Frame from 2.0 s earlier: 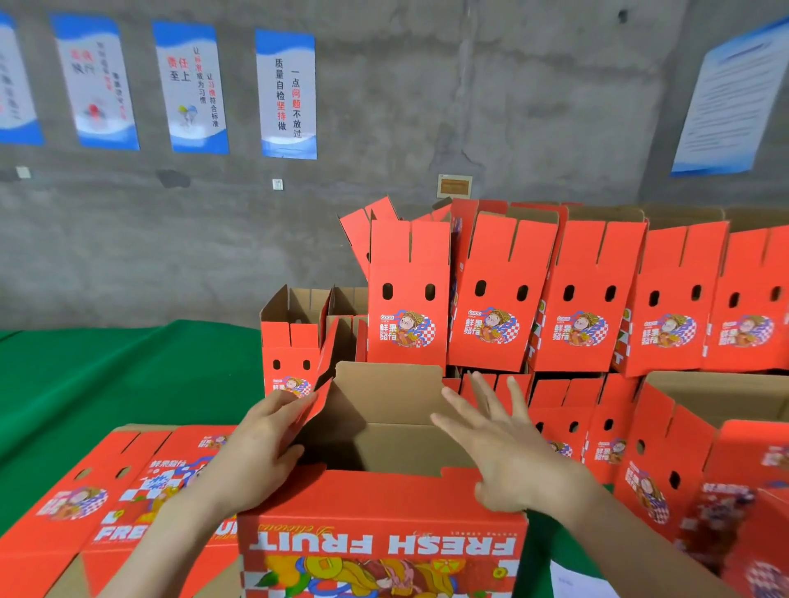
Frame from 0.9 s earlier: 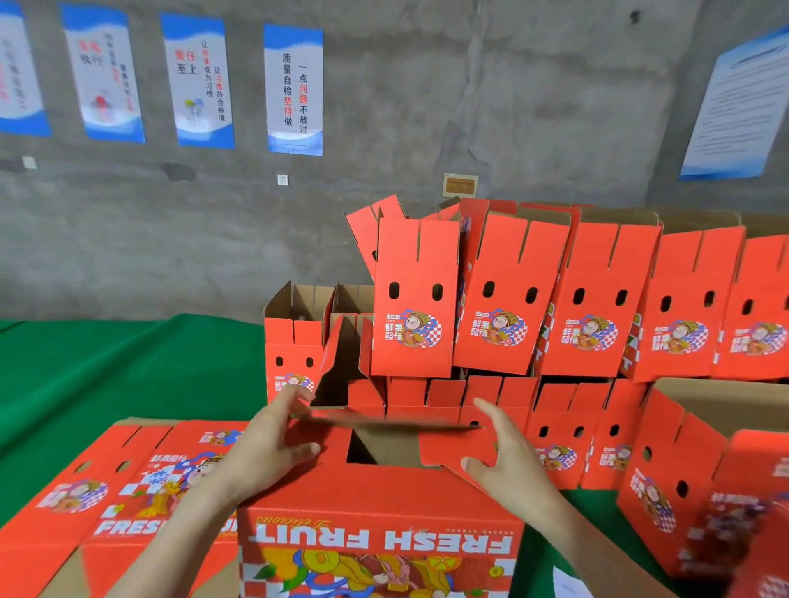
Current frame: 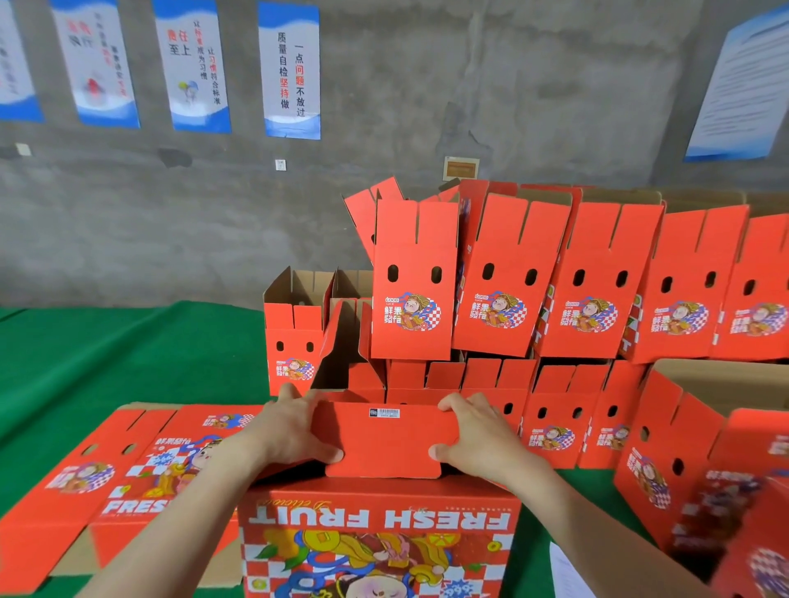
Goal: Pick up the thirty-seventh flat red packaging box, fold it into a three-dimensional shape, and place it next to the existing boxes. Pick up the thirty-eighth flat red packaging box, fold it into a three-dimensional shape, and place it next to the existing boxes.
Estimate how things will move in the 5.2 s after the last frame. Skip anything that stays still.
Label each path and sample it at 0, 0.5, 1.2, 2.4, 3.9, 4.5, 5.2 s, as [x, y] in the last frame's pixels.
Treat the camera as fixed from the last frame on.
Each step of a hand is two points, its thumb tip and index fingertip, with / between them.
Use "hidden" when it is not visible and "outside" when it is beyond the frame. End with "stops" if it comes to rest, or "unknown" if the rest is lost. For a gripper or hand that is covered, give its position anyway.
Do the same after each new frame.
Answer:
red fresh fruit cardboard box: [380, 506] [379, 530] [388, 558] [206, 383] [216, 321] stops
red fresh fruit cardboard box: [142, 478] [142, 478] [142, 478] [142, 478] [160, 502] [152, 541] [220, 424]
left hand: [342, 457]/[330, 392] [279, 393]/[282, 400] [229, 465]/[282, 495] [140, 389]/[143, 362] [144, 501]/[141, 476] [50, 541]/[26, 557] [67, 428]/[51, 439]
right hand: [425, 447]/[435, 403] [459, 407]/[467, 392] [532, 492]/[498, 490] [175, 453]/[191, 441] [198, 516]/[193, 477] [261, 490]/[276, 486] [362, 384]/[359, 375]

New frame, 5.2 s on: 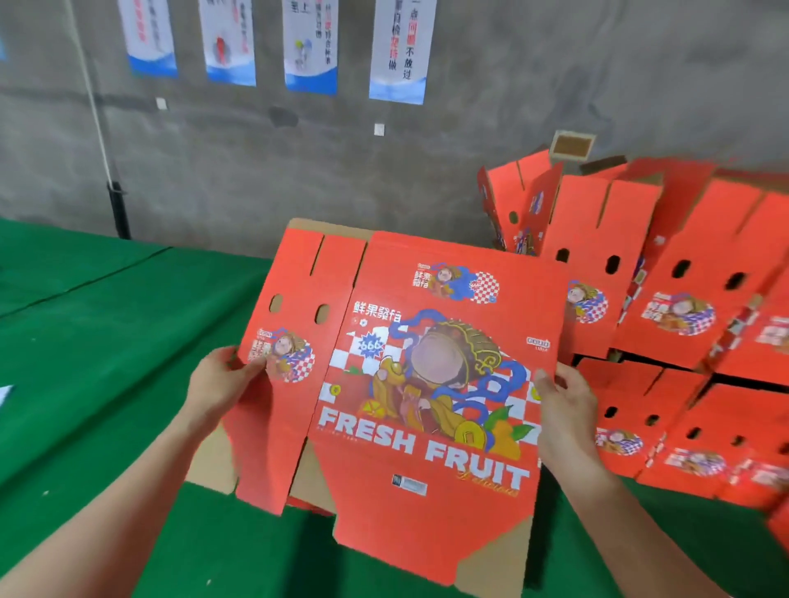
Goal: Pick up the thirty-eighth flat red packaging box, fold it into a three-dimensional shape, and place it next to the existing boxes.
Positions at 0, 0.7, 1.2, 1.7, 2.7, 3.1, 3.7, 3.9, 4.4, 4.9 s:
red fresh fruit cardboard box: [388, 382] [518, 401] [573, 380] [558, 402] [537, 457] [620, 470] [581, 524] [600, 529] [585, 537] [577, 530]
left hand: [263, 361]/[254, 368] [316, 397]/[328, 377] [462, 494]/[472, 473] [613, 344]/[571, 359] [507, 351]/[540, 374] [476, 333]/[485, 340] [429, 318]/[452, 330] [490, 436]/[466, 380] [444, 427]/[452, 396] [451, 432]/[469, 360]
right hand: [538, 370]/[536, 361] [714, 351]/[686, 321] [662, 245]/[680, 195] [623, 263]/[621, 221] [621, 334]/[639, 306] [764, 394]/[741, 365] [675, 454]/[666, 409] [667, 447]/[659, 404] [678, 469]/[653, 436] [619, 485]/[609, 396]

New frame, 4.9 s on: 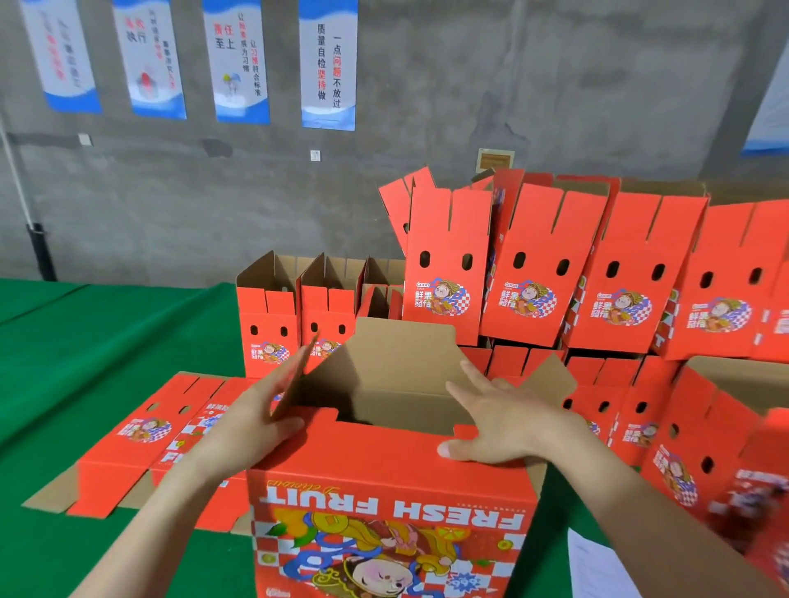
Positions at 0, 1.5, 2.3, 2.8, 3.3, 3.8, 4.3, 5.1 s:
red fresh fruit cardboard box: [392, 493] [390, 498] [390, 516] [389, 522] [388, 488] [378, 492] [359, 478] [256, 236]
left hand: [298, 425]/[314, 358] [332, 406]/[344, 342] [364, 445]/[362, 386] [346, 386]/[346, 364] [259, 398]/[285, 445] [296, 468]/[277, 468] [274, 478]/[256, 431] [233, 285]/[209, 240]
right hand: [437, 450]/[445, 376] [469, 432]/[463, 437] [440, 439]/[443, 388] [481, 391]/[467, 378] [541, 415]/[487, 442] [487, 517]/[479, 475] [460, 517]/[462, 489] [294, 289]/[299, 266]

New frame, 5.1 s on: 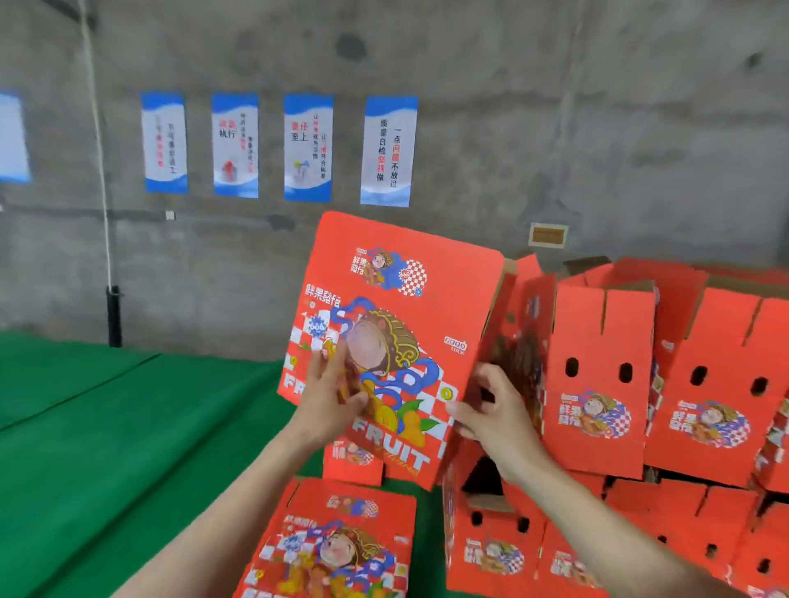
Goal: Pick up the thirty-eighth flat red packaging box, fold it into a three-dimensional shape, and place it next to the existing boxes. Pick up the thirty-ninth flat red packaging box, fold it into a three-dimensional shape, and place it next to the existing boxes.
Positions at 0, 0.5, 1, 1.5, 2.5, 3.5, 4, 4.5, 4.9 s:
red fresh fruit cardboard box: [394, 339] [438, 302] [439, 315] stops
red fresh fruit cardboard box: [327, 549] [327, 549] [327, 549] [327, 549] outside outside hidden hidden hidden
left hand: [364, 393]/[338, 340] [412, 344]/[420, 321] [406, 347]/[417, 319] [365, 391]/[375, 383] outside outside [498, 533]/[468, 536] [627, 563]/[657, 515] [672, 537]/[713, 554]
right hand: [445, 408]/[455, 381] [430, 324]/[449, 306] [426, 372]/[429, 329] [371, 484]/[372, 453] outside outside/[507, 587] [648, 568]/[630, 550] outside/[676, 592] outside

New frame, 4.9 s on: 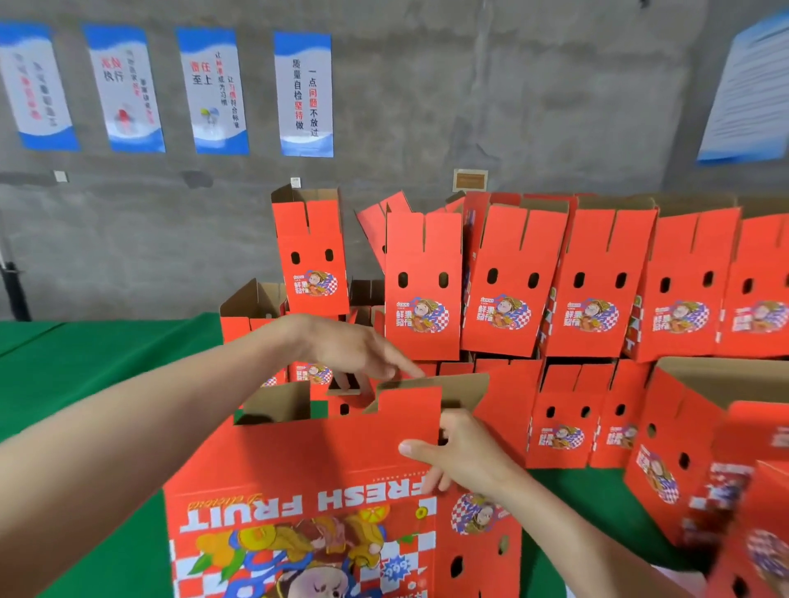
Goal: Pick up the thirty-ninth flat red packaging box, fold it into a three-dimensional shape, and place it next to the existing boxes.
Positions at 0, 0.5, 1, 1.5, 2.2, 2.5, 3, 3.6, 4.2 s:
red fresh fruit cardboard box: [345, 506] [335, 491] [388, 476] [401, 477] [388, 477] [382, 493] [382, 495] [380, 498] [379, 523]
left hand: [395, 370]/[425, 378] [371, 373]/[356, 379] [326, 350]/[326, 356] [303, 406]/[316, 373] [257, 409]/[274, 369] [298, 445]/[284, 378] [335, 433]/[339, 377] [337, 412]/[362, 358] [318, 437]/[339, 407]
right hand: [397, 444]/[394, 434] [415, 429]/[414, 424] [473, 419]/[486, 432] [483, 417]/[500, 445] [474, 410]/[488, 429] [458, 449]/[473, 387] [461, 449]/[423, 381] [443, 450]/[410, 397] [455, 420]/[446, 413]

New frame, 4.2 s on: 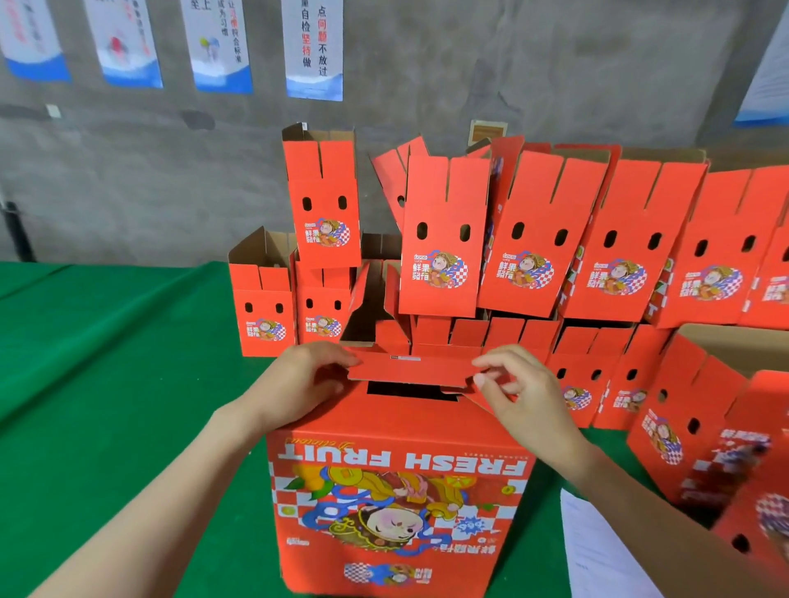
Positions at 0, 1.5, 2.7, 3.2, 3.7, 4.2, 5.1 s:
red fresh fruit cardboard box: [397, 469] [398, 469] [396, 468] [399, 469] [389, 465] [378, 460] [403, 445]
left hand: [334, 384]/[357, 357] [363, 402]/[356, 344] [367, 378]/[355, 341] [368, 363]/[366, 343] unknown
right hand: [477, 374]/[468, 367] [446, 398]/[458, 383] [456, 392]/[451, 370] [459, 372]/[457, 379] unknown

